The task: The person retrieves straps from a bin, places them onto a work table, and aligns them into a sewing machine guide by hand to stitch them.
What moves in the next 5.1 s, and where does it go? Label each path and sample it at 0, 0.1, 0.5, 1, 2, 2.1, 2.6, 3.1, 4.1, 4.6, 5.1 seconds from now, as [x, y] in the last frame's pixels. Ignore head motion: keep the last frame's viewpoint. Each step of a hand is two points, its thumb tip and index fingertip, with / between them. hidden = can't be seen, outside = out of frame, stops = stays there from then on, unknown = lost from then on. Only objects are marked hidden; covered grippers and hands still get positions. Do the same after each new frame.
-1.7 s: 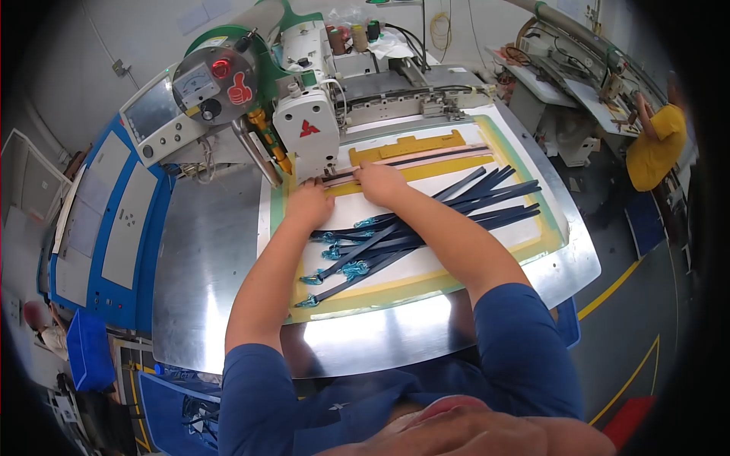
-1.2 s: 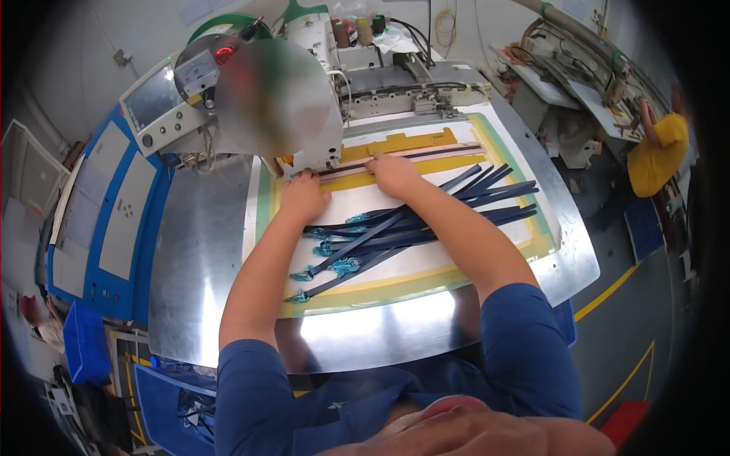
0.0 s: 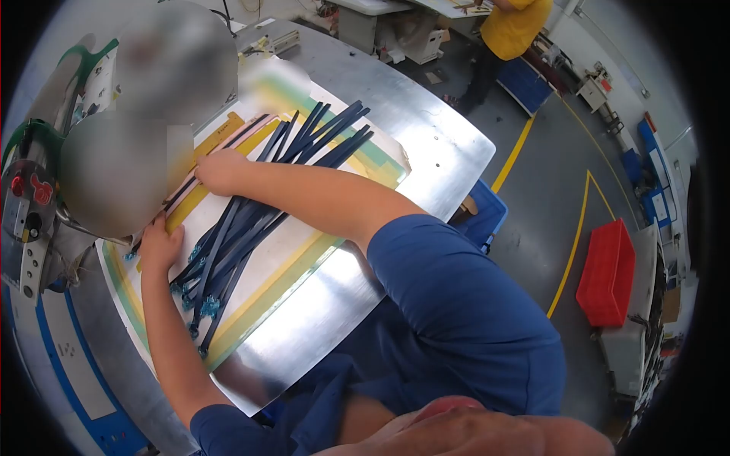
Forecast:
navy strap with blue clasp: [194, 180] [192, 183] [192, 177] [178, 192] [184, 183] [183, 183] [183, 183] [166, 206] [156, 211] [152, 222] [162, 263]
left hand: [178, 228]/[162, 210] [179, 226]/[163, 209] [185, 222]/[167, 207] [193, 218]/[174, 205] [202, 209]/[180, 190] [201, 209]/[180, 190] [209, 205]/[186, 186] [222, 193]/[197, 175] [162, 236]/[140, 240] [112, 275]/[103, 285] [124, 352]/[135, 368]
right hand: [211, 180]/[209, 180] [210, 181]/[209, 181] [224, 165]/[220, 165] [219, 165]/[214, 166] [240, 148]/[235, 149] [244, 145]/[239, 147] [245, 146]/[238, 149] [244, 146]/[226, 150] [247, 155]/[239, 158] [243, 151]/[228, 155] [241, 151]/[226, 151]

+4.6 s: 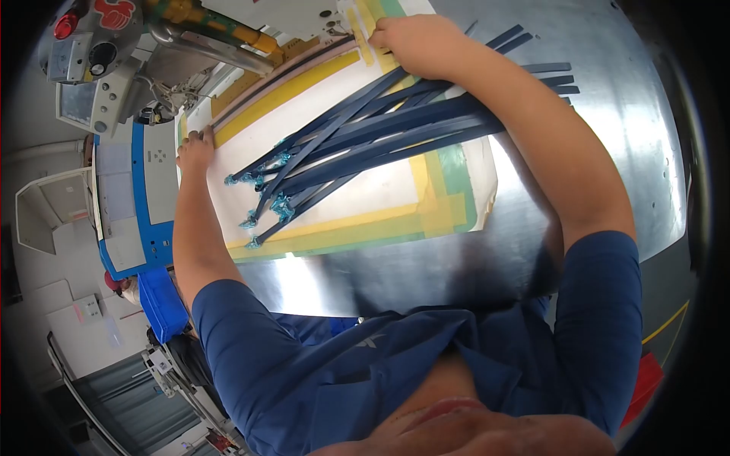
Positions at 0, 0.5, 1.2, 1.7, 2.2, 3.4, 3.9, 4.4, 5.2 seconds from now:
navy strap with blue clasp: [271, 79] [265, 129] [273, 190] [241, 139] hidden hidden hidden hidden hidden
navy strap with blue clasp: hidden hidden hidden hidden [341, 110] [320, 84] [307, 104] [251, 140] [341, 102]
bunch of navy straps with blue clasps: [382, 128] [382, 128] [382, 128] [382, 128] [382, 128] [382, 128] [382, 128] [382, 144] [346, 168]
left hand: [208, 128]/[197, 133] [192, 210]/[198, 224] [225, 282]/[235, 291] [206, 229]/[205, 226] [260, 217]/[249, 206] [242, 215]/[235, 184] [236, 215]/[235, 191] [218, 209]/[217, 192] [273, 120]/[283, 112]
right hand: [401, 44]/[379, 41] [396, 44]/[377, 36] [343, 65]/[326, 57] outside unknown

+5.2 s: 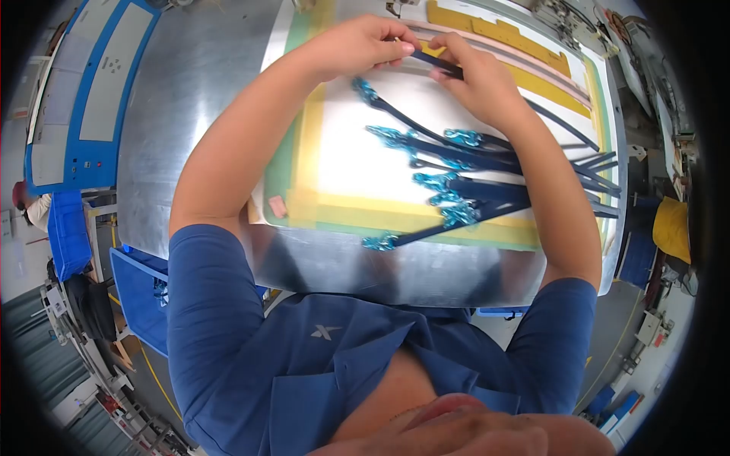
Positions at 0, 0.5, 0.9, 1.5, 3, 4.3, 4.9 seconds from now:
navy strap with blue clasp: [519, 100] [512, 53] [505, 53] [509, 55] [493, 50] [513, 58] [508, 57]
left hand: [410, 52]/[417, 52] [401, 42]/[397, 22] [384, 33]/[393, 28] [383, 37]/[396, 29] [382, 40]/[404, 27] [401, 44]/[397, 24] [396, 45]/[387, 31]
right hand: [434, 72]/[438, 51] [442, 38]/[427, 32] [445, 39]/[426, 32] [435, 40]/[421, 34] [521, 69]/[508, 60] [443, 43]/[441, 47] [443, 45]/[440, 47]

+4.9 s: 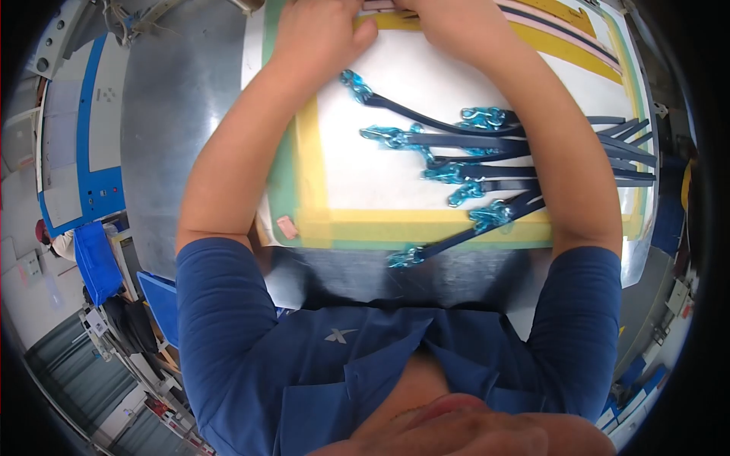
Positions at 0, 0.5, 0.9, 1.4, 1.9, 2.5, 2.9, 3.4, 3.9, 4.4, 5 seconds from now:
navy strap with blue clasp: [504, 10] [500, 9] [502, 9] [496, 10] [519, 15] [521, 17] [484, 1] outside outside outside [534, 12]
left hand: [363, 21]/[351, 7] [366, 20]/[350, 10] [373, 20]/[357, 6] [380, 27]/[364, 11] [376, 25]/[366, 8] [377, 33]/[363, 14] [392, 31]/[380, 2] [410, 26]/outside [440, 30]/outside [453, 31]/outside [470, 37]/outside
right hand: [421, 9]/[420, 12] [422, 9]/[417, 10] [420, 7]/[410, 6] [426, 13]/[407, 6] [480, 16]/[452, 5] [458, 16]/[432, 6] [530, 23]/[506, 10] [538, 24]/[513, 8] [522, 16]/[495, 0] [529, 21]/[508, 8] [578, 34]/[551, 14]

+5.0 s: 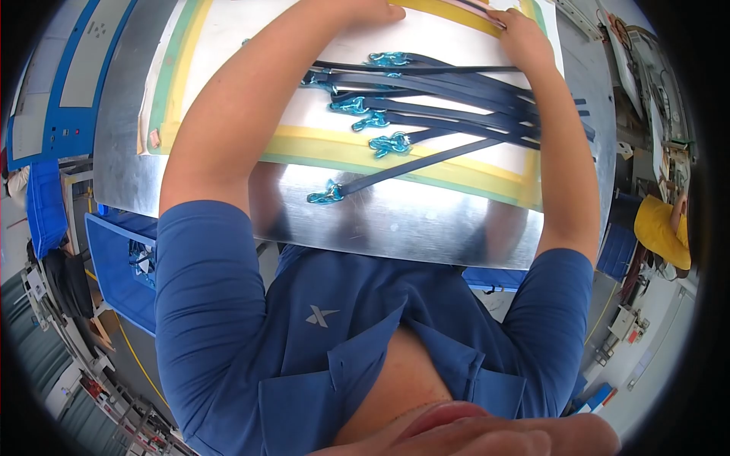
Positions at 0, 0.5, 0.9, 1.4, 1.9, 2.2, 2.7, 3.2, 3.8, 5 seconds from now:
navy strap with blue clasp: [465, 2] [467, 4] [467, 6] outside outside outside outside hidden hidden hidden
left hand: [398, 12]/outside [409, 15]/outside [412, 17]/outside [424, 23]/outside [432, 30]/outside [440, 32]/outside [451, 37]/outside [444, 35]/outside outside outside
right hand: [511, 27]/[490, 12] [516, 32]/[499, 17] [514, 31]/[497, 17] [491, 28]/[488, 21] [481, 23]/[475, 19] [478, 22]/[469, 16] [472, 22]/[462, 15] [470, 25]/[457, 6] [485, 33]/[475, 16] [476, 87]/[467, 57]

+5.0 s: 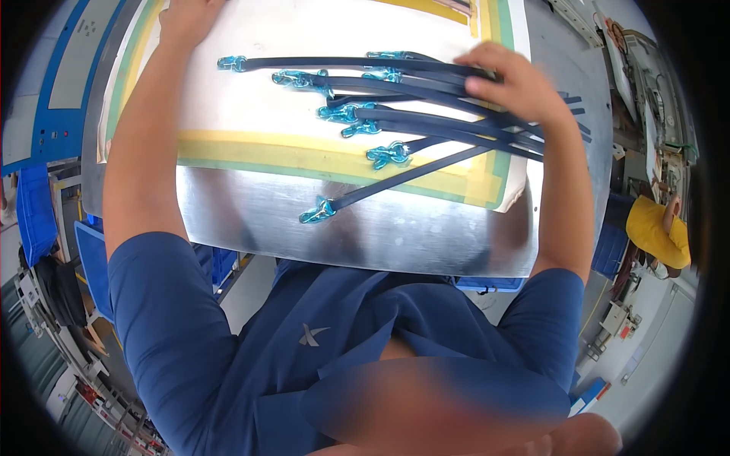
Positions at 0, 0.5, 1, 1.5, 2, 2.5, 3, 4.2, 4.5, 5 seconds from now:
navy strap with blue clasp: hidden hidden [458, 1] [479, 10] [492, 21] [490, 19] [482, 15] [476, 16] [479, 14] [483, 14]
bunch of navy straps with blue clasps: [439, 103] [453, 121] [460, 110] stops
left hand: outside outside outside [379, 12]/outside outside [365, 2]/outside [363, 3]/outside [366, 4]/outside stops
right hand: [470, 89]/[461, 55] [473, 159]/[489, 100] [479, 145]/[492, 88] outside [425, 6]/outside [422, 2]/outside [420, 1]/outside [416, 2]/outside stops

